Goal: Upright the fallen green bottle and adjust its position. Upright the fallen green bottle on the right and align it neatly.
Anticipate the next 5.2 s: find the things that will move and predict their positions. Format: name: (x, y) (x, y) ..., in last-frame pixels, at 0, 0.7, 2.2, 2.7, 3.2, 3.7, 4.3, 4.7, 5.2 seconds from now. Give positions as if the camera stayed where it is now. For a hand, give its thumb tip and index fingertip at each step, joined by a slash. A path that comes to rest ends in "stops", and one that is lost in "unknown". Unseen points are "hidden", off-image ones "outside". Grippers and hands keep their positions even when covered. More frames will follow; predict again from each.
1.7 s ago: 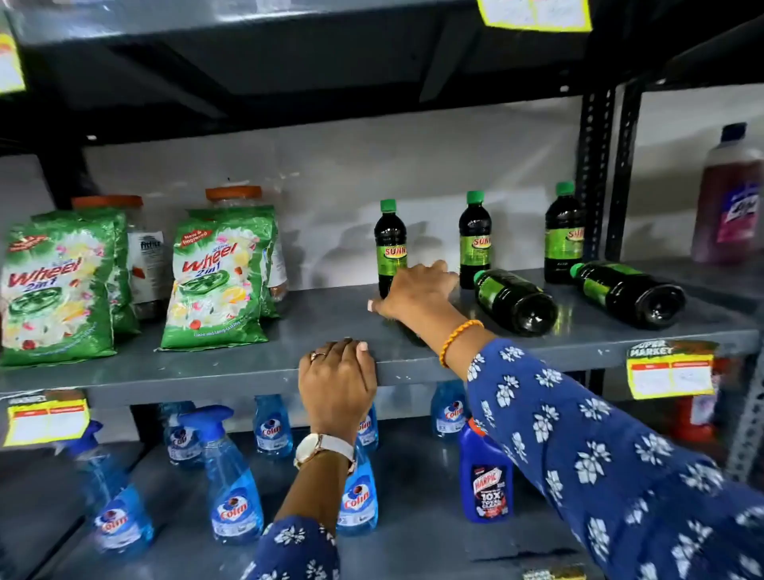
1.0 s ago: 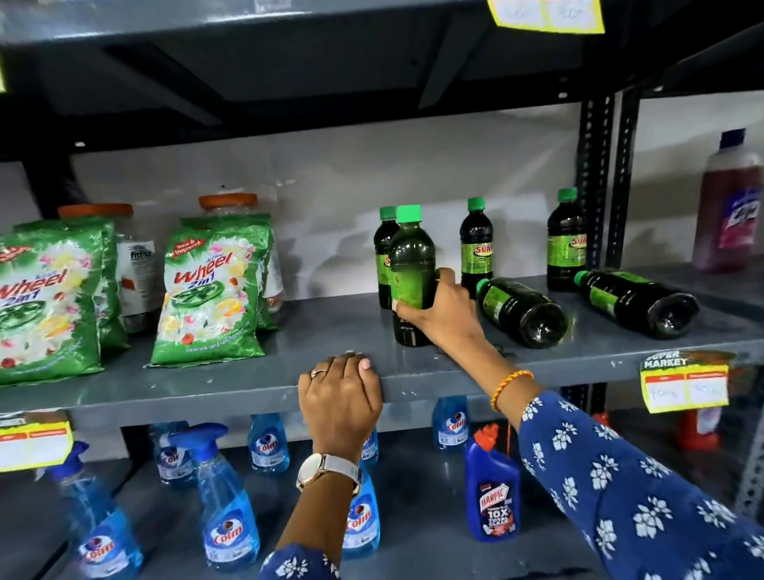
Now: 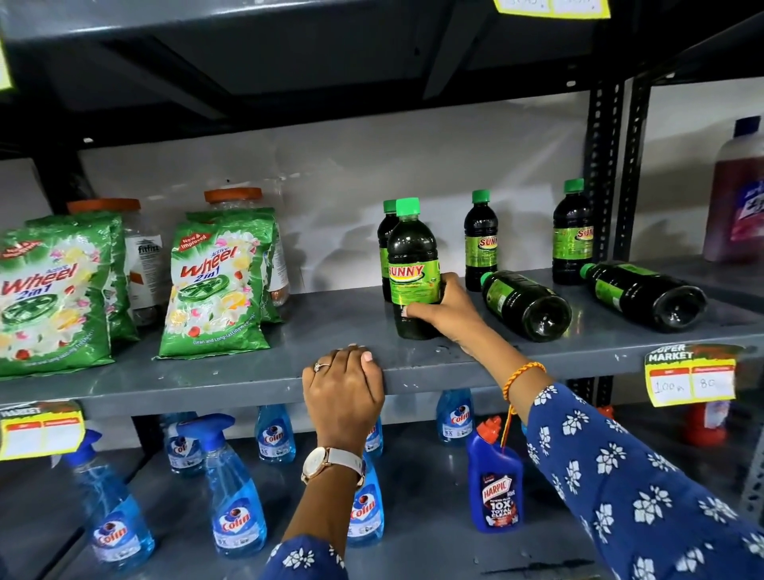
green Sunny bottle: (525, 305) (525, 305) (525, 305) (497, 280) (506, 262) (501, 261) (499, 261) (502, 260) (529, 268)
left hand: (362, 353)/(361, 363) (363, 353)/(362, 364) (382, 356)/(368, 337) (515, 351)/(500, 359) (516, 349)/(498, 353) (515, 349)/(499, 351) (514, 349)/(500, 346) (515, 350)/(500, 347) (520, 351)/(502, 354)
right hand: (401, 310)/(426, 283) (398, 313)/(421, 283) (463, 268)/(496, 254) (504, 293)/(526, 276) (502, 284)/(523, 264) (498, 300)/(528, 275) (503, 296)/(523, 270) (502, 298)/(512, 277) (528, 312)/(534, 292)

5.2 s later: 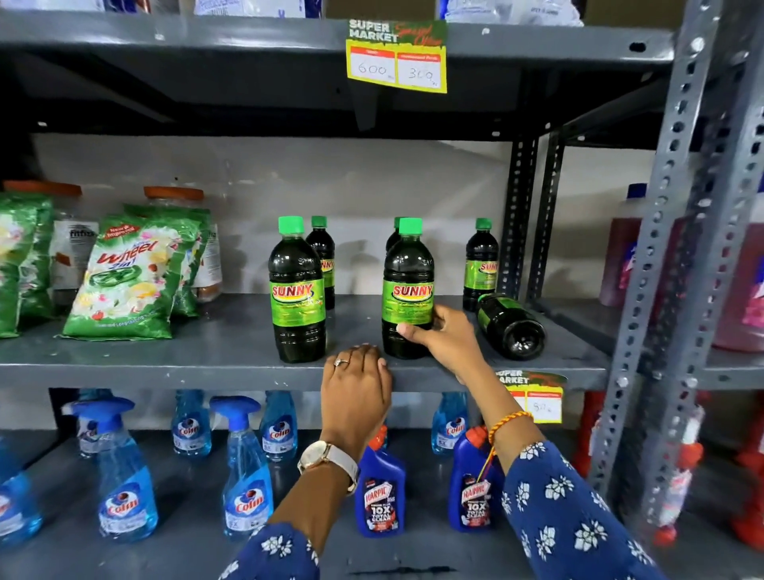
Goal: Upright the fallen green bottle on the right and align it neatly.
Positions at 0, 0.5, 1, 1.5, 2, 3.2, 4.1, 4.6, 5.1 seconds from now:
green Sunny bottle: (510, 326) (510, 326) (507, 326) (504, 326) (514, 285) (505, 285) (507, 285) (511, 287) (525, 294)
left hand: (379, 362)/(373, 365) (376, 369)/(370, 365) (377, 374)/(373, 359) (491, 362)/(477, 370) (488, 362)/(480, 367) (485, 360)/(479, 363) (480, 345)/(465, 362) (484, 351)/(467, 366) (474, 359)/(467, 369)
right hand: (394, 328)/(406, 311) (396, 332)/(406, 315) (460, 286)/(483, 273) (485, 315)/(509, 310) (491, 319)/(527, 288) (498, 314)/(512, 296) (493, 319)/(513, 295) (499, 323)/(508, 300) (513, 334)/(525, 306)

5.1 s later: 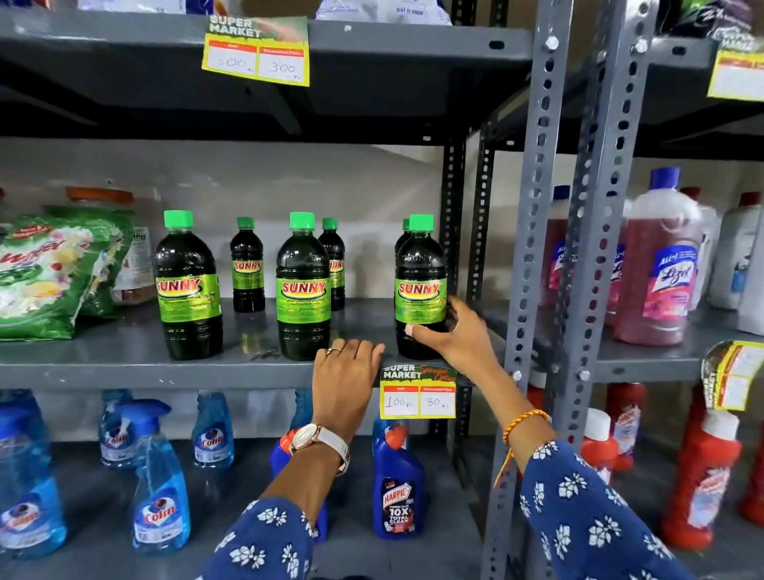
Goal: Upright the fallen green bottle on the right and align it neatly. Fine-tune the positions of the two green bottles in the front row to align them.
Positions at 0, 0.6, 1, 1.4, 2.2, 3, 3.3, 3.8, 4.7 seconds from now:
left hand: (373, 355)/(364, 365) (371, 356)/(364, 365) (372, 358)/(365, 366) (247, 309)/(247, 298) (217, 320)/(184, 318) (179, 312)/(137, 290) (274, 304)/(230, 265) (334, 323)/(282, 315) (337, 322)/(284, 304)
right hand: (407, 328)/(425, 301) (407, 328)/(423, 302) (407, 330)/(424, 304) (379, 325)/(423, 280) (273, 340)/(288, 311) (274, 328)/(334, 283) (393, 273)/(461, 236) (404, 343)/(405, 313) (402, 322)/(412, 299)

